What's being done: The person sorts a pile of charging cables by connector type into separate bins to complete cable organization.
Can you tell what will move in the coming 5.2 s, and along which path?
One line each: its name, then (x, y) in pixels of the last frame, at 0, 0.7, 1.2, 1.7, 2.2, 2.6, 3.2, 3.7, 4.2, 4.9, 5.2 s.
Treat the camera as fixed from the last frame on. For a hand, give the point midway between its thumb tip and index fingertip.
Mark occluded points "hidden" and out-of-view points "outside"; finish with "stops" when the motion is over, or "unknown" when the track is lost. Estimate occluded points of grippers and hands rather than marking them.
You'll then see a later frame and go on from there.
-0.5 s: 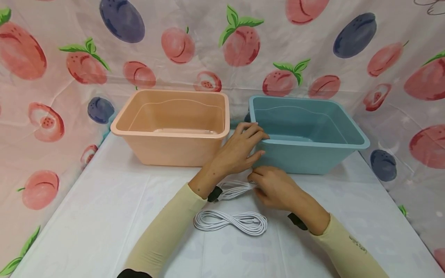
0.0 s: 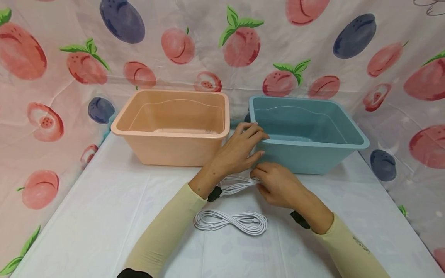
coiled white charging cable: (249, 183) (251, 181) (255, 177) (259, 174) (263, 170) (267, 168) (276, 165) (282, 163) (289, 161) (295, 151) (298, 142)
right hand: (256, 181) (259, 178) (261, 176) (264, 173) (268, 170) (271, 167) (279, 165) (286, 164) (293, 162) (303, 152) (306, 142)

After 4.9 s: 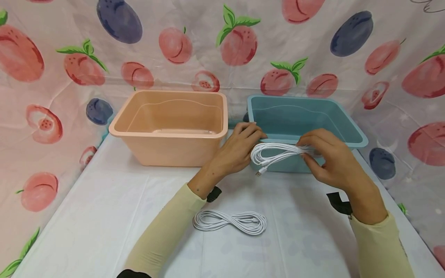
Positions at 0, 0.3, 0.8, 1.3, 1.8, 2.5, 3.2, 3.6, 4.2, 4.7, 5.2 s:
coiled white charging cable: (293, 151) (295, 141) (298, 134) (302, 131) hidden hidden hidden hidden hidden hidden hidden
right hand: (301, 151) (304, 141) (308, 133) (312, 129) (308, 132) (283, 146) (268, 158) (257, 173) (247, 189) (243, 193) (240, 200)

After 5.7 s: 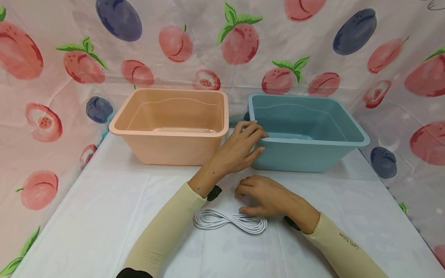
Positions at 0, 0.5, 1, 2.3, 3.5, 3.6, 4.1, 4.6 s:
coiled white charging cable: (231, 220) (231, 220) (231, 220) (239, 216) (250, 204) (252, 203) (254, 198) (257, 193)
right hand: (239, 203) (237, 210) (235, 216) (244, 215) (256, 202) (256, 201) (258, 196) (261, 191)

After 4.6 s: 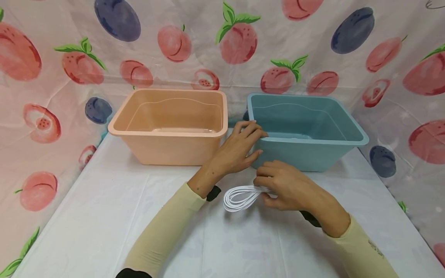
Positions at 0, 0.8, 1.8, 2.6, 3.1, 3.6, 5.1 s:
coiled white charging cable: (257, 192) (260, 187) (268, 176) (276, 164) (278, 161) (281, 157) (285, 149)
right hand: (261, 190) (263, 187) (272, 177) (278, 164) (282, 161) (284, 157) (288, 147)

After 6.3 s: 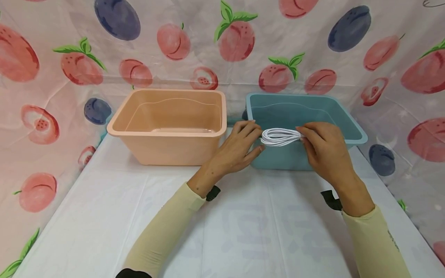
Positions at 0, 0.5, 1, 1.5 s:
coiled white charging cable: (294, 136) (297, 134) (296, 133) (303, 132)

